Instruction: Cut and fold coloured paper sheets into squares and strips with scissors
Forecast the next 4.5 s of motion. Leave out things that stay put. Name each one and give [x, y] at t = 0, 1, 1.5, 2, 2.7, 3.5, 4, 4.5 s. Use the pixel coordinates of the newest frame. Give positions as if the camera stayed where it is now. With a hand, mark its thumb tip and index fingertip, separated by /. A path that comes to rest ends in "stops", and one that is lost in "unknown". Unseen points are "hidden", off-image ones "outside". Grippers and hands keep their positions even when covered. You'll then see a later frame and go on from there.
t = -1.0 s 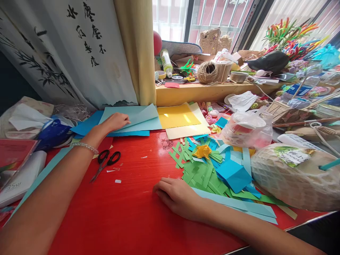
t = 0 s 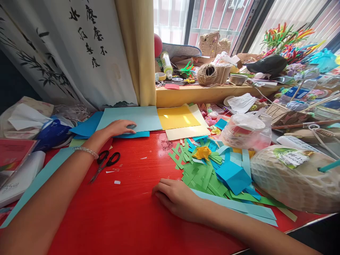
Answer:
light blue paper sheet: [130, 118] [128, 119] [130, 115] [151, 195] [136, 198] [135, 207] [139, 195] [142, 181]
left hand: [135, 131]/[136, 125] [145, 126]/[147, 127] [135, 121]/[144, 118] [103, 198]/[130, 198] [89, 221]/[112, 231] [100, 229]/[99, 236] [135, 178]/[124, 182] [147, 167]/[141, 165]
right hand: [158, 193]/[155, 196] [158, 194]/[155, 195] [159, 192]/[153, 194] [177, 159]/[167, 161] [166, 172]/[165, 152] [180, 254]/[168, 223] outside/[167, 222] outside/[152, 245]

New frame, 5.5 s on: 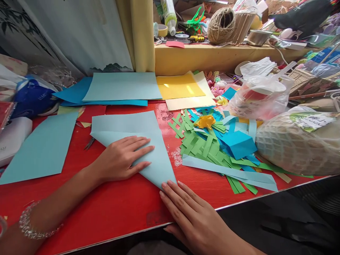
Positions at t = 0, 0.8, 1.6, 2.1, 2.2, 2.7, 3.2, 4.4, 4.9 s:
left hand: [146, 163]/[155, 148] [146, 162]/[151, 145] [146, 160]/[150, 144] [146, 161]/[151, 144] [146, 161]/[151, 144] [146, 161]/[151, 143] [146, 161]/[153, 145] [150, 167]/[159, 155] [160, 181]/[165, 158]
right hand: [169, 225]/[160, 196] [167, 232]/[163, 197] [169, 231]/[167, 201] [168, 232]/[167, 201] [168, 231]/[167, 200] [168, 231]/[168, 199] [167, 231]/[167, 199] [159, 240]/[169, 196] [171, 226]/[171, 201]

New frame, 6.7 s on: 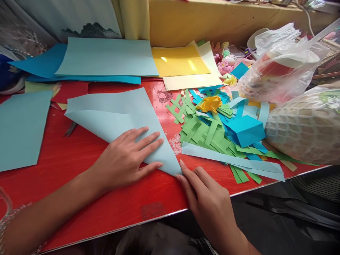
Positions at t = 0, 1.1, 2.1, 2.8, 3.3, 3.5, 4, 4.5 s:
light blue paper sheet: [127, 122] [125, 121] [124, 121] [123, 121] [121, 121] [121, 121] [118, 122] [113, 127]
left hand: [158, 164]/[163, 140] [160, 162]/[166, 138] [159, 161]/[165, 138] [159, 161]/[164, 138] [159, 160]/[162, 137] [159, 160]/[162, 138] [159, 161]/[162, 141] [146, 175]/[148, 164]
right hand: [181, 176]/[181, 162] [183, 168]/[184, 158] [169, 192]/[166, 172] [171, 191]/[165, 171] [171, 190]/[165, 170] [170, 191]/[165, 171] [172, 189]/[165, 170] [176, 188]/[169, 168]

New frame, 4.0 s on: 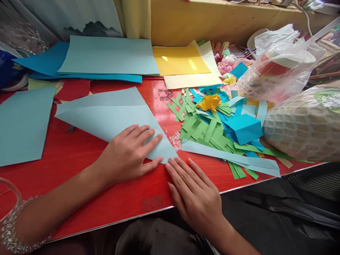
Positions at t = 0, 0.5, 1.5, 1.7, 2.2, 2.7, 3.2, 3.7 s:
light blue paper sheet: [120, 118] [116, 123] [116, 128] [121, 131] [130, 170] [111, 202] [118, 193] [120, 190]
long light blue paper strips: [232, 157] [232, 157] [232, 157] [232, 157] [232, 157] [232, 157] [241, 170] [248, 161]
left hand: [159, 157]/[162, 138] [147, 170]/[149, 159] [90, 141]/[70, 158] [87, 138]/[73, 157] [94, 149]/[83, 143] [98, 154]/[103, 136] [98, 152]/[103, 135] [99, 151]/[105, 133]
right hand: [172, 183]/[165, 165] [176, 182]/[169, 163] [190, 197]/[182, 185] [196, 210]/[187, 200] [119, 191]/[140, 171] [77, 106]/[57, 113] [200, 206]/[176, 170] [204, 193]/[203, 159]

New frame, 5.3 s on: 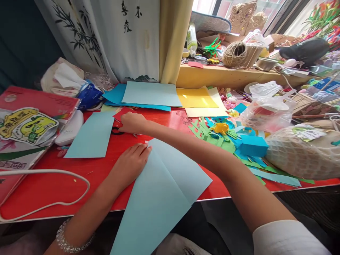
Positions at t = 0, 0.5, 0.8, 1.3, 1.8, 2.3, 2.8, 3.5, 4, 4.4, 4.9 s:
light blue paper sheet: [158, 193] [157, 192] [156, 192] [156, 197] [163, 198] [152, 131] [152, 126] [155, 96] [163, 91] [168, 91] [169, 91]
black-handled scissors: [119, 130] [132, 124] [159, 102] [177, 162] [178, 161] [198, 124] [199, 125] [190, 141] [194, 145] stops
left hand: [145, 154]/[151, 147] [145, 154]/[151, 148] [149, 154]/[146, 144] [146, 161]/[137, 156] [147, 189]/[151, 174] [142, 135]/[143, 119] [146, 125]/[145, 116] [135, 110]/[133, 95] [140, 114]/[138, 97] [144, 115]/[142, 99] [145, 116]/[142, 99]
right hand: [113, 118]/[127, 125] [135, 120]/[136, 114] [162, 104]/[155, 89] [191, 175]/[178, 175] [180, 169]/[180, 157] [201, 135]/[193, 118] [198, 135]/[192, 124] [190, 153]/[185, 141] [189, 151]/[182, 147] stops

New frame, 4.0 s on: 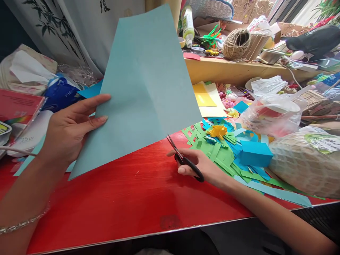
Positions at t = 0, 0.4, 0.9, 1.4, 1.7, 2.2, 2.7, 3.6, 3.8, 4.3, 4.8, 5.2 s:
light blue paper sheet: [141, 89] [148, 89] [148, 89] [148, 88] [148, 88] [148, 89] [148, 88] [150, 105] [150, 106] [154, 113] stops
left hand: [111, 119]/[107, 97] [116, 121]/[111, 99] [116, 123]/[112, 100] [117, 125]/[112, 100] [116, 125]/[113, 100] [115, 125]/[113, 100] [118, 125]/[113, 101] [124, 127]/[123, 110] [124, 127]/[124, 110] [127, 130]/[128, 115] stops
right hand: [174, 170]/[168, 159] [176, 168]/[169, 158] [176, 168]/[169, 158] [175, 167]/[169, 159] [176, 166]/[171, 161] [175, 167]/[174, 162] [174, 167]/[175, 164] [174, 163]/[175, 165] [174, 163]/[175, 165] [173, 161]/[177, 166] [174, 160]/[178, 166] [174, 159]/[182, 169]

